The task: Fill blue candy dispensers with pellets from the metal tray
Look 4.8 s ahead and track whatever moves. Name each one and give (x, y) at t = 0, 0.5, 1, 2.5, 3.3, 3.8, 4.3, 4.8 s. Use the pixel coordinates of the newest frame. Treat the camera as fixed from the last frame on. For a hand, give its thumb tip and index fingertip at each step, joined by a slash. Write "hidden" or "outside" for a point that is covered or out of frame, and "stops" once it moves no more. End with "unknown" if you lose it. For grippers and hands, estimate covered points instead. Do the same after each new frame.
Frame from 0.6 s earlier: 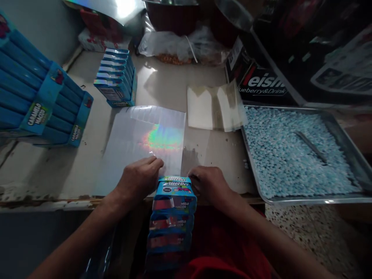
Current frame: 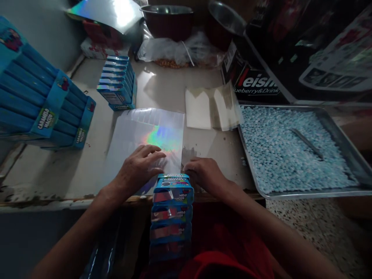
pack of blue candy dispensers: (172, 219) (172, 219) (172, 219) (169, 221) (171, 221) (171, 235) (170, 195) (178, 187)
clear plastic sleeve: (177, 142) (177, 142) (176, 139) (164, 143) (173, 175) (177, 240) (177, 204) (182, 194)
left hand: (164, 165)/(166, 156) (168, 167)/(171, 162) (171, 154)/(168, 158) unknown
right hand: (188, 172)/(187, 176) (189, 175)/(187, 177) (181, 159)/(183, 162) (192, 208)/(185, 203) (200, 226)/(191, 224) outside (191, 265)/(209, 213) (184, 240)/(201, 203)

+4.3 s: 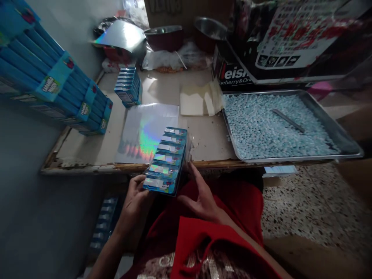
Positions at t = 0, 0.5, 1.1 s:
pack of blue candy dispensers: (166, 161) (174, 157) (175, 150)
clear plastic sleeve: (170, 161) (173, 155) (174, 149)
left hand: (153, 186)/(150, 175) (166, 186)/(166, 178) (158, 180)/(152, 171)
right hand: (179, 199)/(192, 164) (176, 189)/(187, 161) (187, 182)/(193, 170)

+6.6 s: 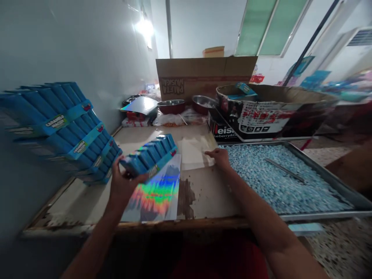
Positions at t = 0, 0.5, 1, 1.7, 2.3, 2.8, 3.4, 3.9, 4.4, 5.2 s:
pack of blue candy dispensers: (149, 157) (180, 232) (191, 253) (191, 253) (189, 241) (193, 243) (193, 245) (193, 255) (203, 254) (200, 201)
clear plastic sleeve: (196, 152) (192, 162) (191, 160) (191, 168) (187, 166) (191, 171) (191, 170) (193, 206) (202, 245) (200, 199)
left hand: (146, 173)/(124, 157) outside/(148, 242) (161, 230)/(167, 230) (173, 195)/(172, 200) (171, 199)/(171, 205) (173, 222)/(175, 216) (173, 212)/(174, 214) (179, 261)/(177, 261) outside (192, 240)/(191, 223)
right hand: (204, 152)/(210, 157) (182, 185)/(191, 185) (180, 190)/(183, 190) (196, 197)/(198, 199) (200, 197)/(198, 201) (208, 227)/(203, 217) (205, 215)/(206, 213) (218, 261)/(217, 277) unknown

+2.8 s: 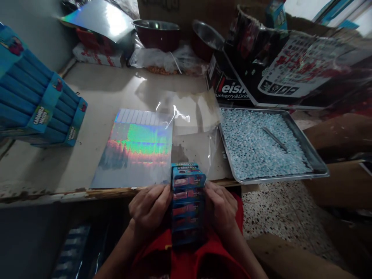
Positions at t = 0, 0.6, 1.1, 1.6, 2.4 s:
pack of blue candy dispensers: (188, 204) (187, 203) (186, 209) (195, 208) (195, 166)
clear plastic sleeve: (191, 138) (188, 135) (190, 173) (198, 206) (197, 166)
left hand: (169, 190)/(172, 187) (167, 178)/(168, 180) (175, 220)/(172, 218) (181, 250)/(178, 255) (187, 202)/(187, 187)
right hand: (207, 194)/(203, 188) (203, 182)/(203, 180) (212, 217)/(210, 229) unknown

